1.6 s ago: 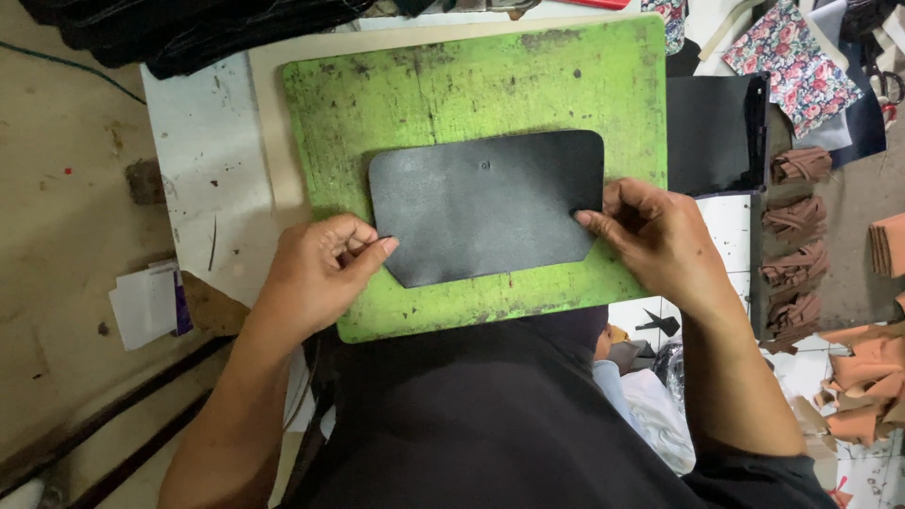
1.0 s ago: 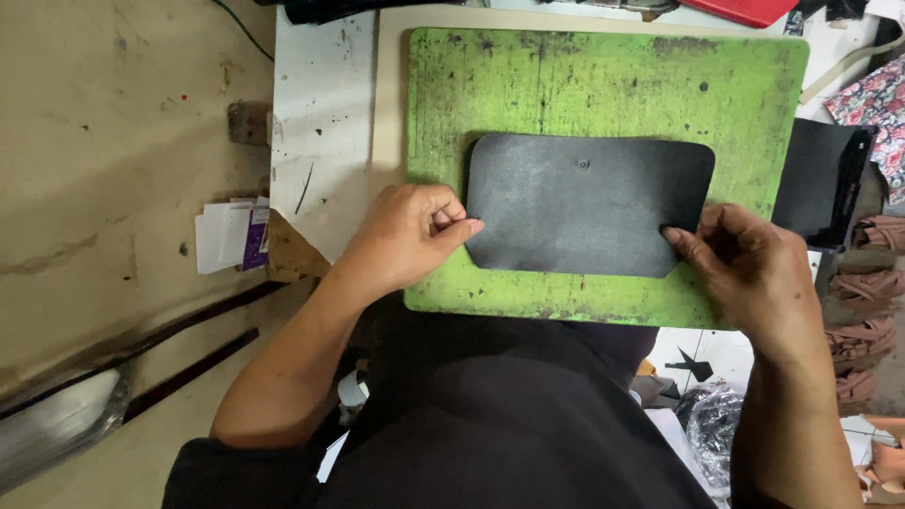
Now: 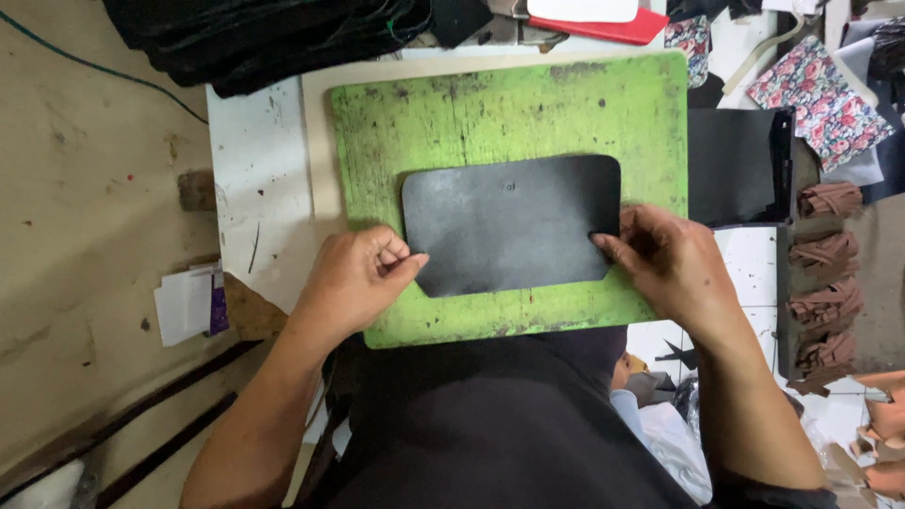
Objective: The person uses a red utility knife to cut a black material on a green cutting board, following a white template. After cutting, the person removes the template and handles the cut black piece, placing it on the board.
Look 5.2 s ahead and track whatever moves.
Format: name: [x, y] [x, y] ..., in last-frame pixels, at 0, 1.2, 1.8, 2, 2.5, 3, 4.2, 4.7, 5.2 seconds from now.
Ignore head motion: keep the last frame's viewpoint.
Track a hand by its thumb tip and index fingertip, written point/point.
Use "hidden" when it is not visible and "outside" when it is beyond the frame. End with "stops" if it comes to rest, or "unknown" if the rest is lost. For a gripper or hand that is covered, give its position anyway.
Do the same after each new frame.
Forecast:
black leather panel: [512, 225] [654, 264] hidden hidden hidden hidden hidden hidden hidden
black leather panel: hidden outside outside outside outside outside [34, 50] [506, 208] [518, 235]
left hand: [425, 261]/[406, 272] [424, 257]/[396, 262] [527, 254]/[536, 179] [510, 244]/[511, 171] [445, 243]/[409, 167] outside outside [359, 223]/[341, 241] [409, 262]/[389, 274]
right hand: [600, 244]/[633, 251] [597, 245]/[631, 236] [471, 241]/[478, 151] [505, 232]/[541, 144] [550, 220]/[591, 138] [666, 183]/[652, 143] [654, 213]/[656, 164] [638, 230]/[619, 209] [613, 230]/[652, 252]

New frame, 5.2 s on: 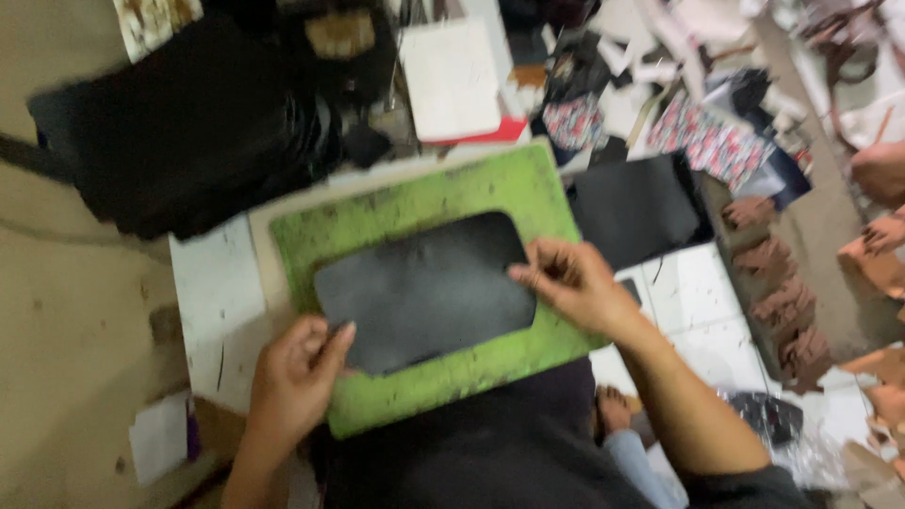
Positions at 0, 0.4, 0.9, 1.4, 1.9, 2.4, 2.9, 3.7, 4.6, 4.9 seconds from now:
left hand: [351, 334]/[334, 348] [355, 325]/[344, 335] [361, 321]/[352, 331] [367, 323]/[347, 344] [370, 322]/[351, 337] [369, 318]/[350, 330] [370, 323]/[353, 342] [430, 301]/[414, 250] [380, 338]/[331, 297] [391, 341]/[346, 299]
right hand: [512, 271]/[547, 283] [518, 274]/[536, 281] [520, 279]/[537, 280] [514, 278]/[546, 287] [517, 276]/[544, 281] [524, 273]/[538, 266] [517, 274]/[545, 279] [410, 305]/[406, 241] [508, 290]/[519, 236] [503, 292]/[513, 240]

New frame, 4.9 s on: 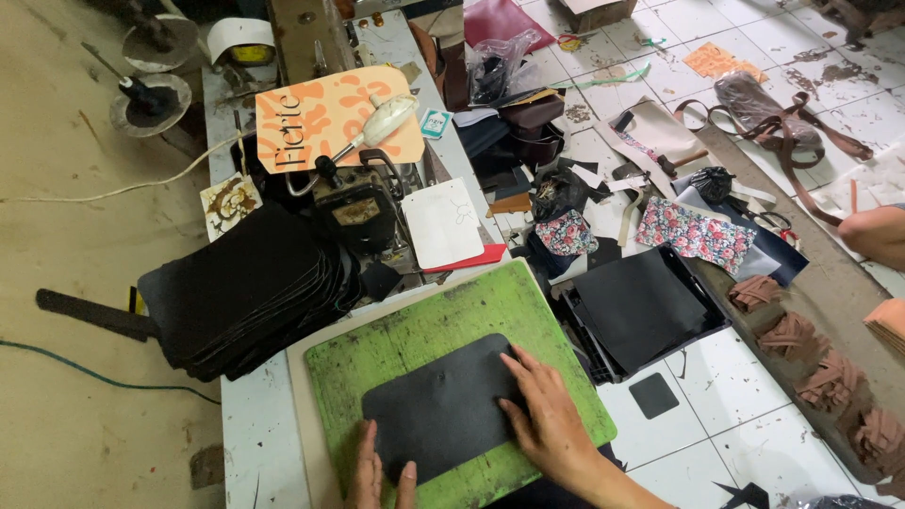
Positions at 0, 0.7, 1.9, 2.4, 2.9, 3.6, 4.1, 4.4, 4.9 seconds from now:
black leather panel: [231, 281] [231, 281] [240, 273] [234, 264] [327, 354] [453, 406] stops
left hand: [411, 465]/[370, 428] [423, 482]/[414, 445] [283, 268]/[240, 232] [267, 270]/[242, 254] [290, 423]/[229, 423] [385, 453]/[380, 468] [383, 449]/[377, 461] [384, 448]/[375, 461] [390, 448]/[374, 470]
right hand: [501, 402]/[502, 355] [493, 419]/[484, 391] [529, 377]/[528, 353] [532, 377]/[529, 354] [472, 465]/[467, 398] [512, 390]/[529, 395] [510, 391]/[537, 394] stops

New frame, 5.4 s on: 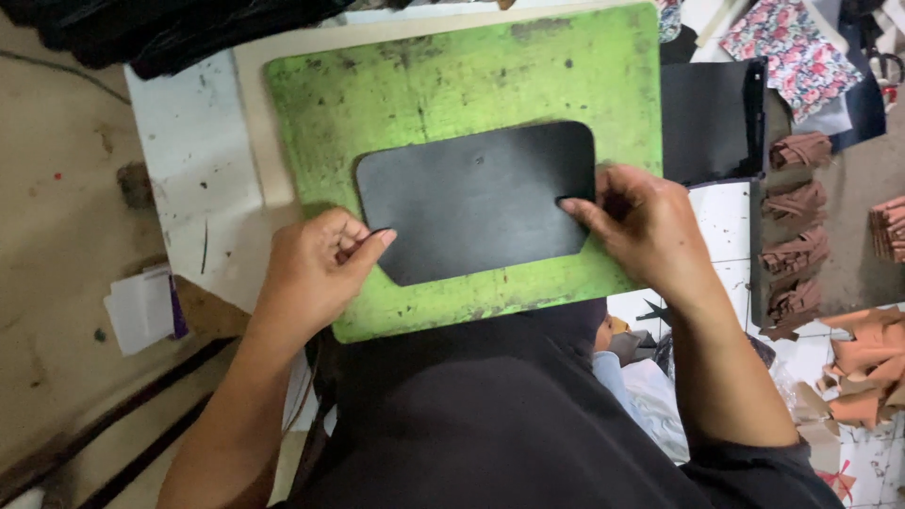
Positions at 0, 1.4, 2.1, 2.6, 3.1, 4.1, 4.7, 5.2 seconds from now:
left hand: [389, 236]/[367, 251] [378, 223]/[336, 159] [377, 265]/[357, 207] [376, 262]/[359, 206] [380, 266]/[368, 204] [417, 290]/[388, 196] stops
right hand: [565, 207]/[609, 213] [609, 158]/[613, 119] [600, 196]/[588, 177] [594, 199]/[587, 177] [588, 198]/[586, 176] [590, 194]/[592, 168] stops

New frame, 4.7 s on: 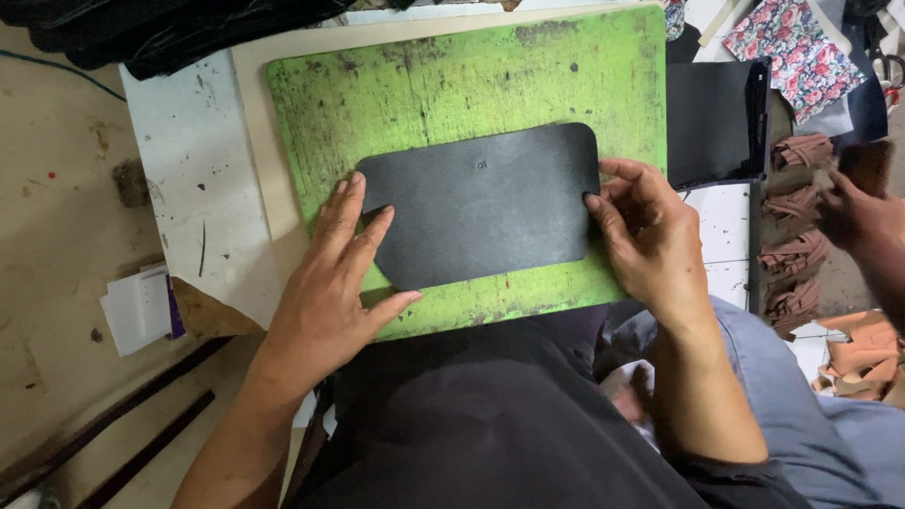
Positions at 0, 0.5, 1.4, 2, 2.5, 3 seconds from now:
left hand: [417, 298]/[391, 207] [416, 296]/[390, 210] [369, 276]/[352, 217] [403, 211]/[393, 139] [407, 221]/[400, 160] [493, 234]/[497, 158]
right hand: [591, 202]/[600, 168] [590, 207]/[598, 172] [587, 208]/[590, 181] [576, 191]/[585, 115] [575, 197]/[583, 129] [438, 233]/[441, 130]

